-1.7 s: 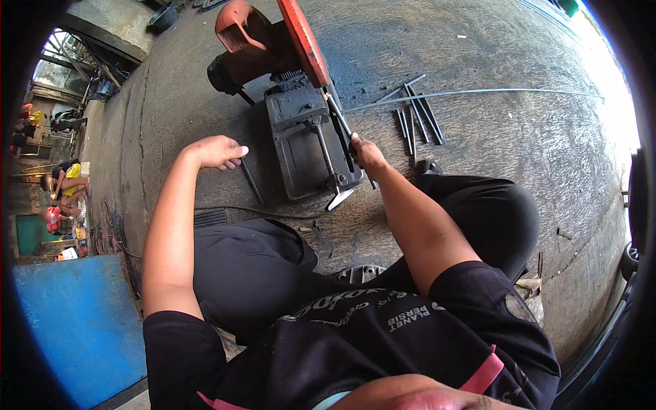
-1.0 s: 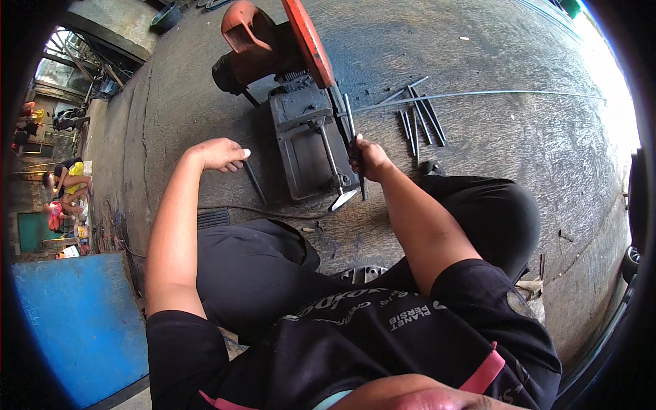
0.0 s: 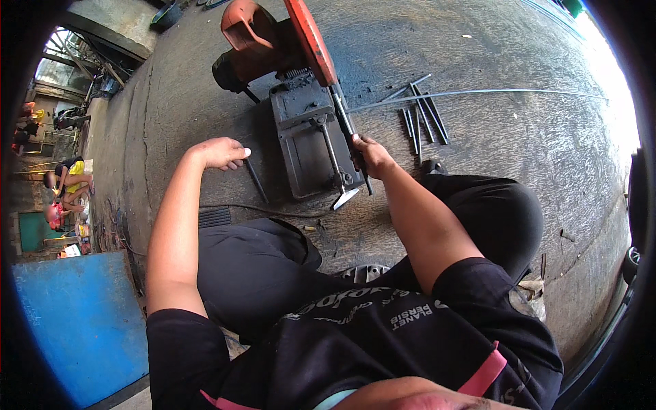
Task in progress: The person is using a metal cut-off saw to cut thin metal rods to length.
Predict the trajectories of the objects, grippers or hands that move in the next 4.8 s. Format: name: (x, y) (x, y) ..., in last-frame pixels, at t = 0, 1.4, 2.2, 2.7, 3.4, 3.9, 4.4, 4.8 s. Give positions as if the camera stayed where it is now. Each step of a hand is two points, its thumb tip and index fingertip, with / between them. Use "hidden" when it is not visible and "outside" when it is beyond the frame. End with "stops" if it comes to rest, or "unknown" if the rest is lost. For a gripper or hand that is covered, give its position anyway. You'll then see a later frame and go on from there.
short metal rod: (355, 143) (364, 143) (362, 152) stops

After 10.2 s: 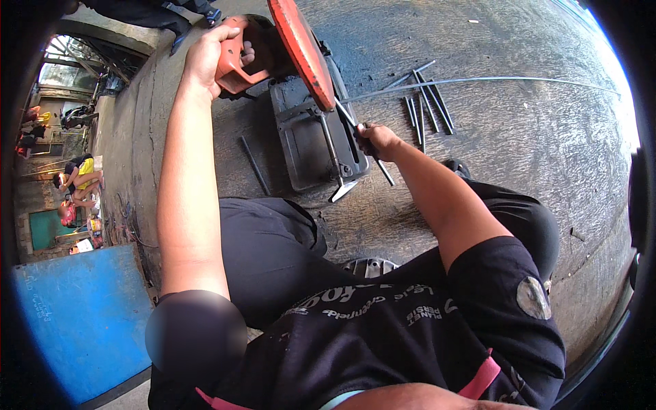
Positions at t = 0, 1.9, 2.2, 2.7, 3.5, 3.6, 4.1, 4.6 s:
short metal rod: (366, 141) (376, 100) (376, 102) (367, 139) stops
right hand: (355, 127)/(358, 135) (367, 99)/(373, 98) (364, 99)/(373, 103) (357, 124)/(355, 136) stops

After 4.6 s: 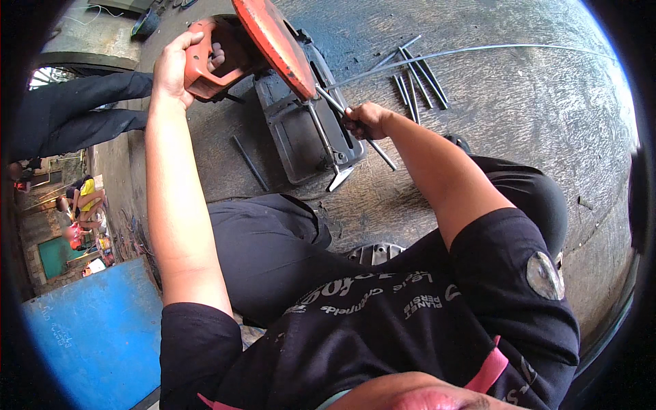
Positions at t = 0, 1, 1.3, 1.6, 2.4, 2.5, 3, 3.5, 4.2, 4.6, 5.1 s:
short metal rod: (358, 127) (359, 121) (359, 119) (359, 109) (402, 77) (405, 63) (379, 68) (375, 63) (360, 54) (356, 59) (343, 50)
orange and black cut-off saw: (275, 78) (275, 79) (275, 78) (275, 78) (259, 82) (255, 84) (249, 89) stops
left hand: (198, 33)/(210, 32) (198, 34)/(209, 34) (196, 34)/(209, 33) (197, 33)/(210, 33) (211, 23)/(219, 23) (210, 22)/(218, 25) (218, 30)/(208, 31) (219, 32)/(209, 29) (214, 35)/(206, 32) stops
right hand: (343, 111)/(345, 121) (344, 113)/(347, 119) (343, 113)/(349, 117) (344, 100)/(349, 107) (388, 64)/(396, 73) (386, 53)/(392, 58) (361, 55)/(364, 56) (358, 51)/(360, 52) (347, 47)/(345, 46) (338, 56)/(341, 54) (326, 46)/(332, 44)

